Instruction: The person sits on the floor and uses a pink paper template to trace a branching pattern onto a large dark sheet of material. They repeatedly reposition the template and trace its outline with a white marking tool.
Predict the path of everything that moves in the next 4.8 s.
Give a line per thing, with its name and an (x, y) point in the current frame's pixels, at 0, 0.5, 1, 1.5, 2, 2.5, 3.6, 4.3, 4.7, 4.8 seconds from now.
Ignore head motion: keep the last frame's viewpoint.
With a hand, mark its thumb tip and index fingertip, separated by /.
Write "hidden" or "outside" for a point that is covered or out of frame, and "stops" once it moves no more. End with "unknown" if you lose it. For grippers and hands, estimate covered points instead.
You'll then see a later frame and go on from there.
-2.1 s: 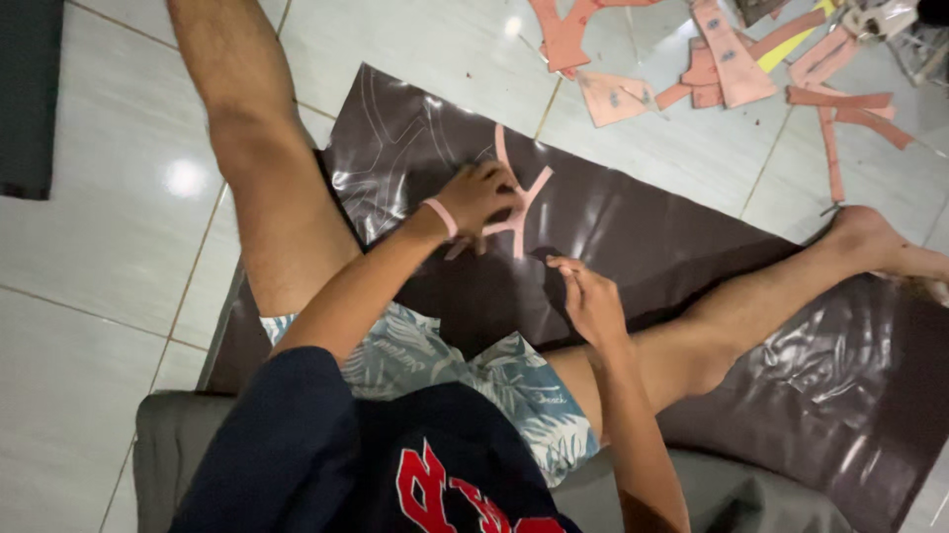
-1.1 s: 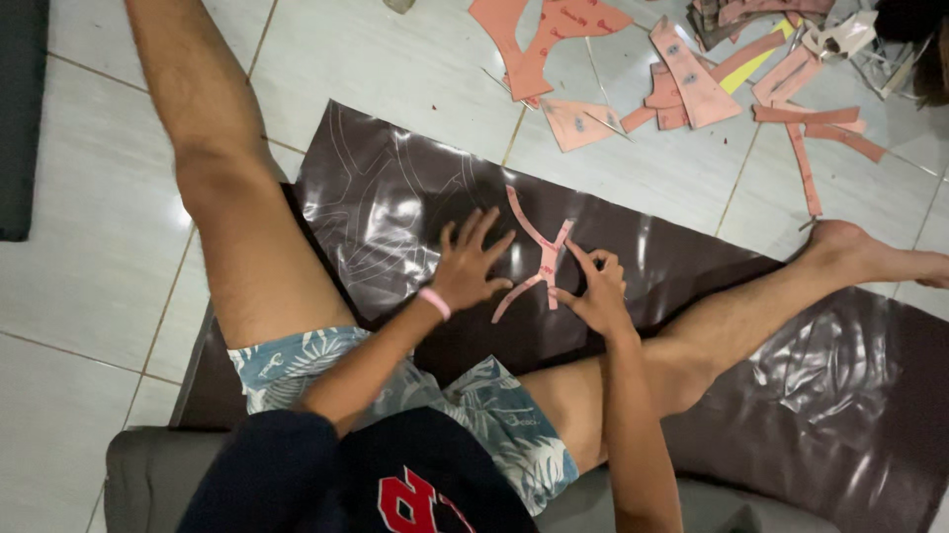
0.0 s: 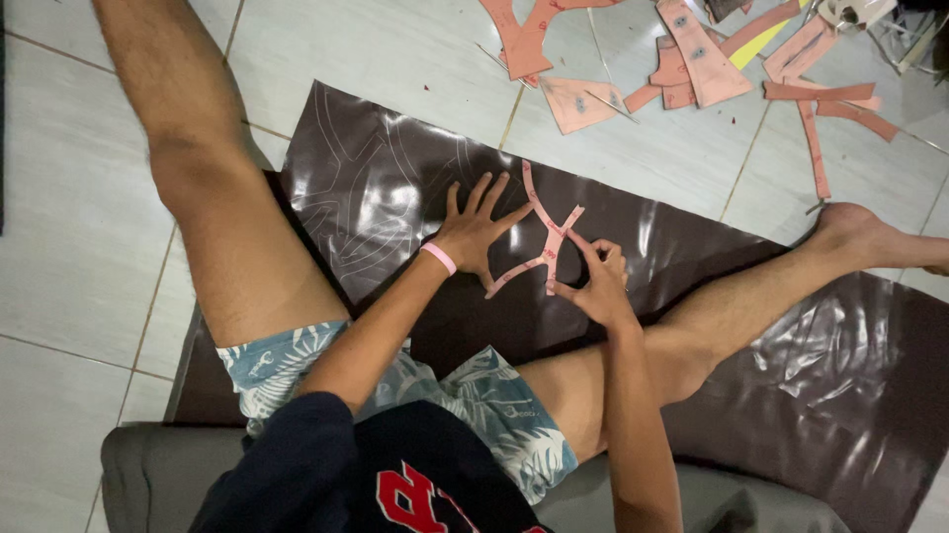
pink branching paper template: (555, 240) (555, 238) (553, 243) (551, 243) (558, 232) (569, 238) (559, 246) (567, 249) stops
thin marking pen: hidden hidden hidden hidden hidden hidden (552, 169) (562, 176) (583, 241) (611, 225)
left hand: (487, 299)/(532, 206) (485, 298)/(533, 203) (484, 303)/(531, 207) (497, 271)/(534, 213) (543, 292)/(565, 256) (571, 261)/(570, 231) (557, 271)/(574, 245) stops
right hand: (547, 289)/(569, 233) (549, 286)/(571, 231) (543, 296)/(567, 235) (540, 294)/(563, 234) (547, 243)/(534, 235) (524, 278)/(506, 283) (566, 169)/(557, 163) (577, 181)/(570, 174) (599, 242)/(586, 231) (624, 240)/(609, 231)

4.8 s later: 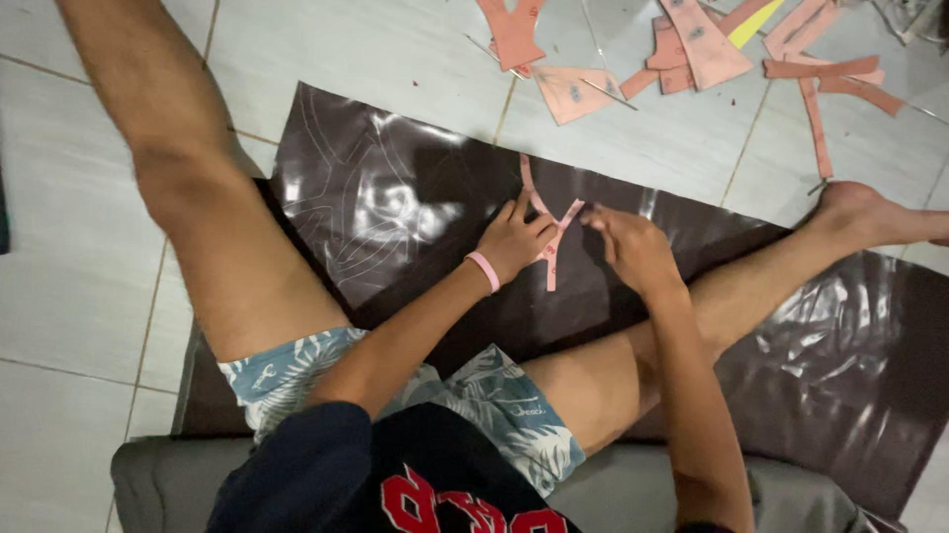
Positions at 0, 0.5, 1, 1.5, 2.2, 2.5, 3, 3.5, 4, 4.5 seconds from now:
pink branching paper template: (553, 237) (548, 235) (549, 230) (549, 236) (553, 236) (554, 235) (558, 229) (549, 229) (408, 248) (385, 289)
thin marking pen: (589, 212) (591, 202) (605, 232) (558, 290) (504, 302) (510, 298) (567, 282) (581, 281) (582, 275) hidden
left hand: (539, 255)/(555, 226) (537, 251)/(558, 226) (512, 264)/(555, 222) (523, 267)/(568, 221) (516, 269)/(567, 224) (496, 280)/(565, 223) (500, 269)/(558, 246) (506, 268)/(554, 245) (422, 244)/(408, 258) (207, 320)/(192, 306)
right hand: (603, 227)/(587, 217) (610, 206)/(602, 197) (619, 247)/(611, 231) (574, 303)/(563, 283) (531, 317)/(507, 303) (540, 315)/(515, 300) (587, 300)/(572, 284) (596, 290)/(585, 282) (606, 286)/(595, 279) (419, 301)/(444, 248)

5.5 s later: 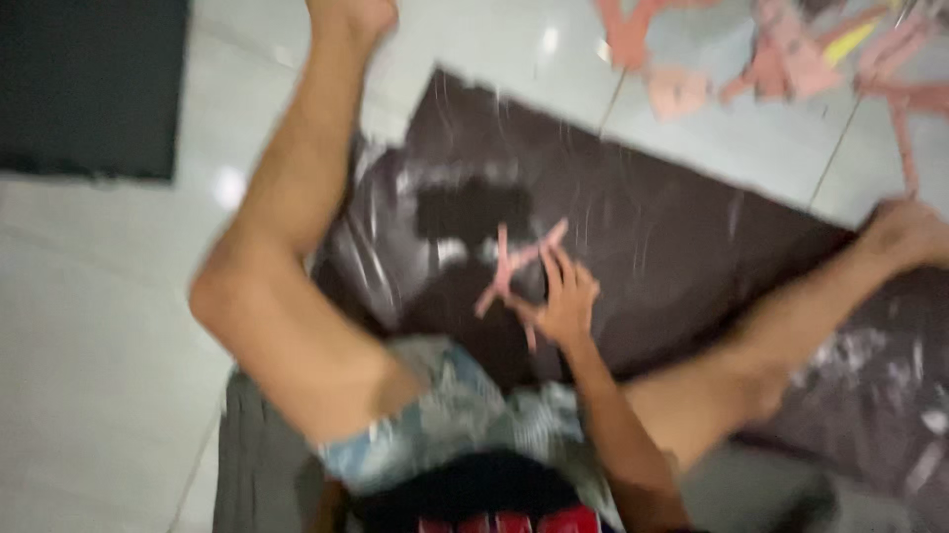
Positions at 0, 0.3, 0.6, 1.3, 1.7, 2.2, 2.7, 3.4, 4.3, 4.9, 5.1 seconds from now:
pink branching paper template: (506, 266) (505, 254) (507, 263) (508, 266) (510, 268) (508, 269) (506, 270) (513, 267) (513, 277) stops
thin marking pen: hidden hidden hidden hidden hidden hidden hidden hidden hidden (537, 227) (529, 263)
left hand: (323, 355)/(316, 354) (206, 329)/(212, 334) (436, 241)/(432, 214) (478, 304)/(508, 234) (480, 306)/(509, 237) (481, 298)/(504, 239) (478, 311)/(505, 240) (518, 287)/(520, 260) (495, 298)/(518, 272) (520, 266)/(519, 248) (503, 277)/(517, 254)
right hand: (504, 294)/(542, 244) (504, 292)/(546, 241) (507, 293)/(549, 240) (508, 301)/(552, 247) (510, 301)/(553, 248) (519, 302)/(558, 247) (516, 303)/(550, 247) (555, 269)/(578, 244) (528, 271)/(517, 264) (556, 235)/(543, 225) (549, 276)/(538, 266)

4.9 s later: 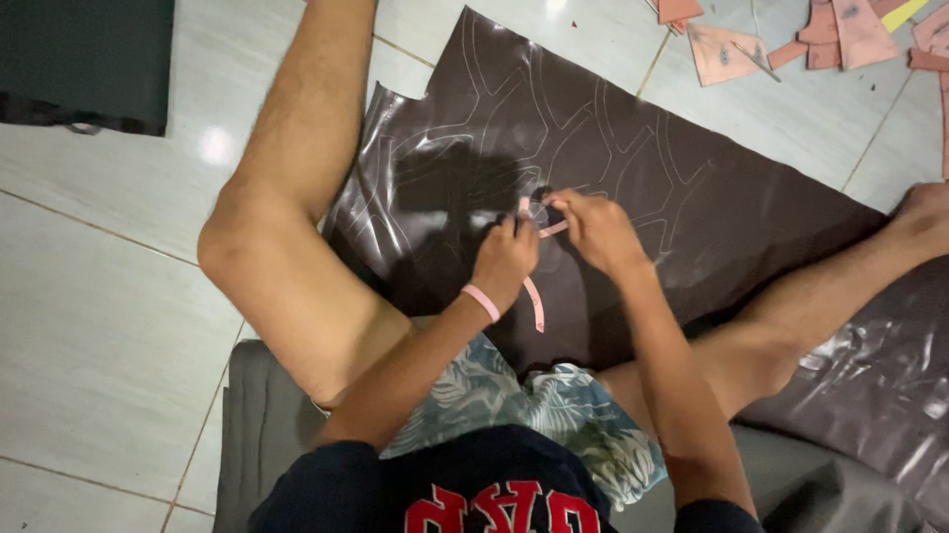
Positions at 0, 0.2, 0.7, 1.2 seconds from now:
thin marking pen: (544, 200) (532, 239) (596, 197) (602, 199)
left hand: (525, 239)/(525, 219) (507, 250)/(522, 226) (516, 249)/(561, 212) (516, 263)/(563, 217)
right hand: (563, 210)/(550, 198) (553, 253)/(541, 242) (610, 205)/(602, 197) (621, 204)/(612, 198)

